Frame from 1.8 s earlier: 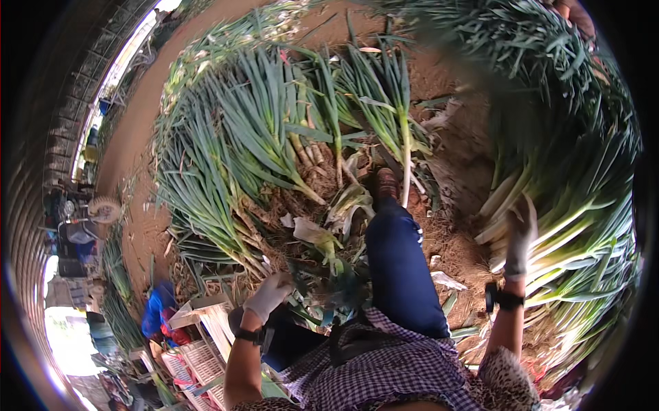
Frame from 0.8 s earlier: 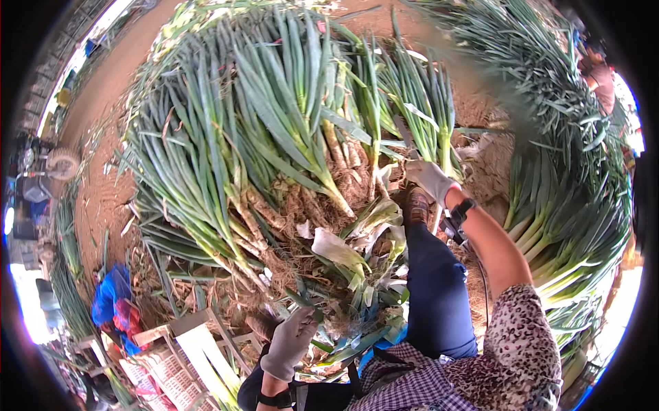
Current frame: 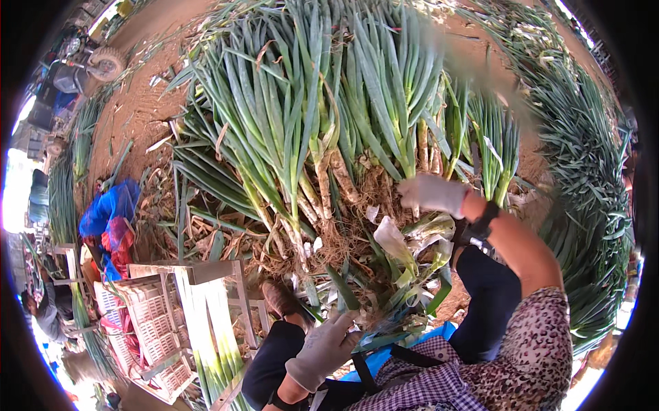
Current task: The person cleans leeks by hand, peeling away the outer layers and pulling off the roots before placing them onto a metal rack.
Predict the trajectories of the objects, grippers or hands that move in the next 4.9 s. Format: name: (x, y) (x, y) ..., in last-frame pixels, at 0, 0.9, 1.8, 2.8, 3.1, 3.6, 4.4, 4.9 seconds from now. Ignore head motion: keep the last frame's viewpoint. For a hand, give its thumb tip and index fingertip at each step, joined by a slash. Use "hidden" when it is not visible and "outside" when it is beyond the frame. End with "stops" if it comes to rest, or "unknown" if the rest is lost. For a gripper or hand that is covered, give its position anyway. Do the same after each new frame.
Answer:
large leek with long white stalk: (321, 162) (332, 162) (324, 151) (341, 166) (321, 162) (316, 172) (314, 156) (281, 151)
unpeeled leek with muddy roots: (304, 180) (304, 180) (304, 153) (320, 161) (305, 160) (310, 165) (295, 170) (350, 177)
left hand: (358, 333)/(356, 313) (358, 352)/(354, 328) (323, 235)/(335, 233) (311, 212)/(329, 205) (317, 206)/(316, 211) (306, 197)/(294, 195) (326, 179)/(322, 182) (286, 184)/(296, 184)
right hand: (403, 204)/(399, 192) (322, 217)/(325, 210) (319, 227)/(326, 227) (321, 221)/(323, 215) (318, 222)/(321, 212) (349, 218)/(340, 219) (328, 198)/(325, 190) (373, 244)/(372, 238)

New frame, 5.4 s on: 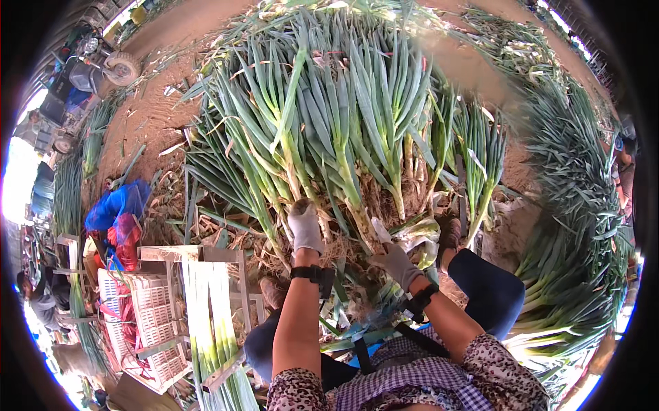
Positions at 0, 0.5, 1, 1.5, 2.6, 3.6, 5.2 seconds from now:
large leek with long white stalk: (289, 167) (324, 203) (272, 231) (274, 232) (249, 255) (276, 234) (292, 241)
left hand: (313, 199)/(311, 198) (321, 201)/(332, 193) (266, 224)/(271, 206) (264, 231)/(283, 220) (224, 226)/(247, 227) (290, 207)/(290, 210) (288, 250)/(289, 231)
right hand: (369, 258)/(376, 245) (417, 301)/(428, 271) (341, 288)/(353, 253) (339, 250)/(334, 247) (332, 336)/(323, 299) (405, 351)/(410, 356) (276, 280)/(276, 238)

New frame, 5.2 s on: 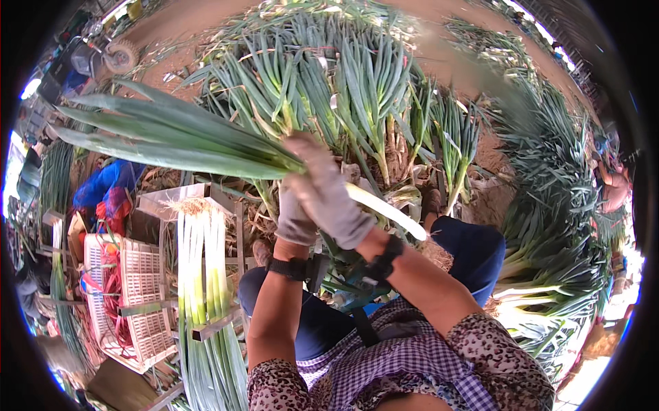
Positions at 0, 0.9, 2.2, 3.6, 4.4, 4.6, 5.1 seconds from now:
large leek with long white stalk: (299, 167) (278, 177) (254, 174) (234, 179) (226, 180) (229, 187) (227, 181)
left hand: (294, 176)/(297, 159) (274, 174)/(276, 159) (247, 163)/(243, 162) (233, 162)/(234, 164) (219, 163)/(222, 164) (219, 167)/(223, 167) (216, 172)/(222, 167)
right hand: (293, 175)/(295, 143) (387, 185)/(394, 170) (352, 198)/(356, 197) (348, 248)/(356, 230) (397, 269)/(397, 255) (357, 241)/(357, 221) (344, 246)/(350, 226)

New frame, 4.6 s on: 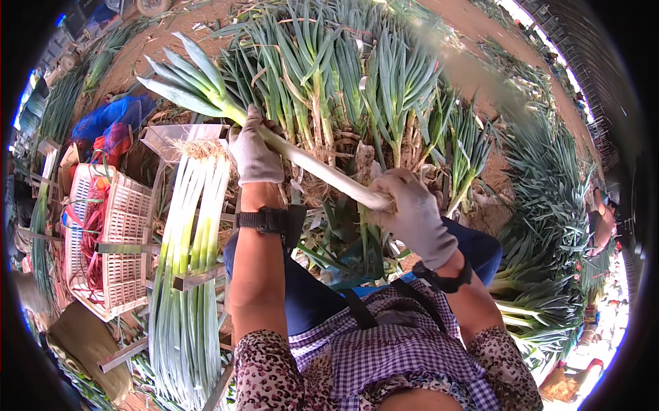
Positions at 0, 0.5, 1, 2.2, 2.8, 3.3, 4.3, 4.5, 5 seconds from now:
large leek with long white stalk: (257, 128) (256, 123) (259, 122) (268, 123) (295, 120) (331, 131) (298, 137) (284, 133) (291, 134)
left hand: (249, 110)/(253, 111) (245, 113)/(252, 110) (253, 110)/(254, 106) (267, 111)/(275, 112) (288, 117)/(310, 109) (335, 134)/(342, 120) (305, 131)/(305, 123) (283, 128)/(285, 121) (299, 124)/(295, 123)
right hand: (376, 212)/(381, 191) (361, 215)/(371, 196) (354, 211)/(364, 191) (446, 175)/(453, 172) (371, 183)/(386, 140) (386, 139)/(384, 128) (372, 129)/(384, 112) (427, 151)/(430, 148) (360, 168)/(376, 150)

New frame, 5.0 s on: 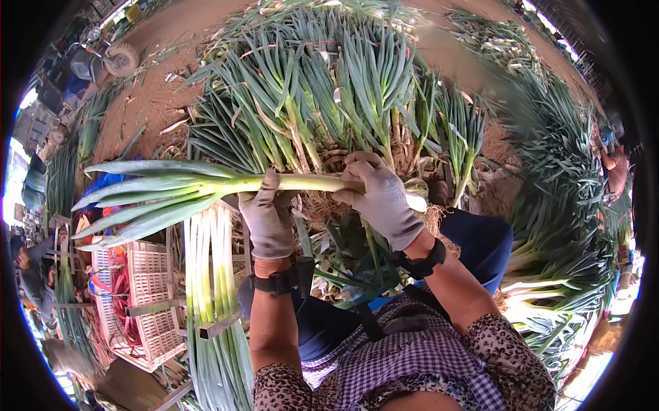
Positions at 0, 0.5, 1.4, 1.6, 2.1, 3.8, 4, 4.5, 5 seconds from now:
large leek with long white stalk: (263, 183) (259, 185) (379, 260) (385, 259) (387, 260) (378, 246) (377, 246) (363, 238) (346, 230)
left hand: (267, 172)/(264, 170) (269, 172)/(261, 168) (386, 248)/(383, 229) (389, 246)/(387, 233) (386, 251)/(379, 238) (380, 251)/(377, 240) (381, 250)/(372, 237) (374, 224)/(361, 222) (345, 217)/(343, 215)
right hand: (338, 196)/(349, 174) (410, 158)/(414, 154) (399, 224)/(402, 203) (429, 196)/(430, 187) (465, 190)/(456, 180) (466, 240)/(472, 235) (468, 239)/(474, 234) (464, 241)/(471, 235) (502, 208)/(507, 207)

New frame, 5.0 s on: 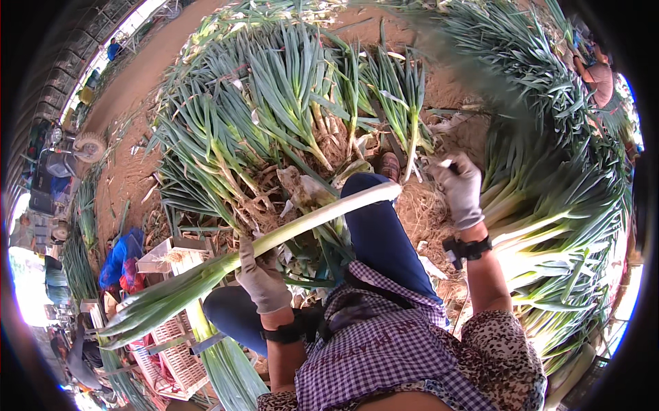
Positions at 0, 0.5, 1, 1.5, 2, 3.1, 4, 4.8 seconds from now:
large leek with long white stalk: (249, 251) (209, 274) (189, 298) (188, 306) (180, 308) (182, 307) (171, 286) (228, 264)
left hand: (241, 242)/(246, 238) (197, 264)/(206, 253) (180, 284)/(187, 275) (180, 293)/(185, 284) (178, 302)/(182, 293) (171, 298)/(181, 295) (164, 279)/(170, 276) (271, 277)/(262, 256)
right hand: (430, 168)/(437, 164) (344, 199)/(335, 184) (319, 226)/(310, 214) (311, 239)/(301, 227) (300, 244)/(290, 228) (280, 225)/(274, 213) (274, 183)/(268, 176) (241, 199)/(222, 200)

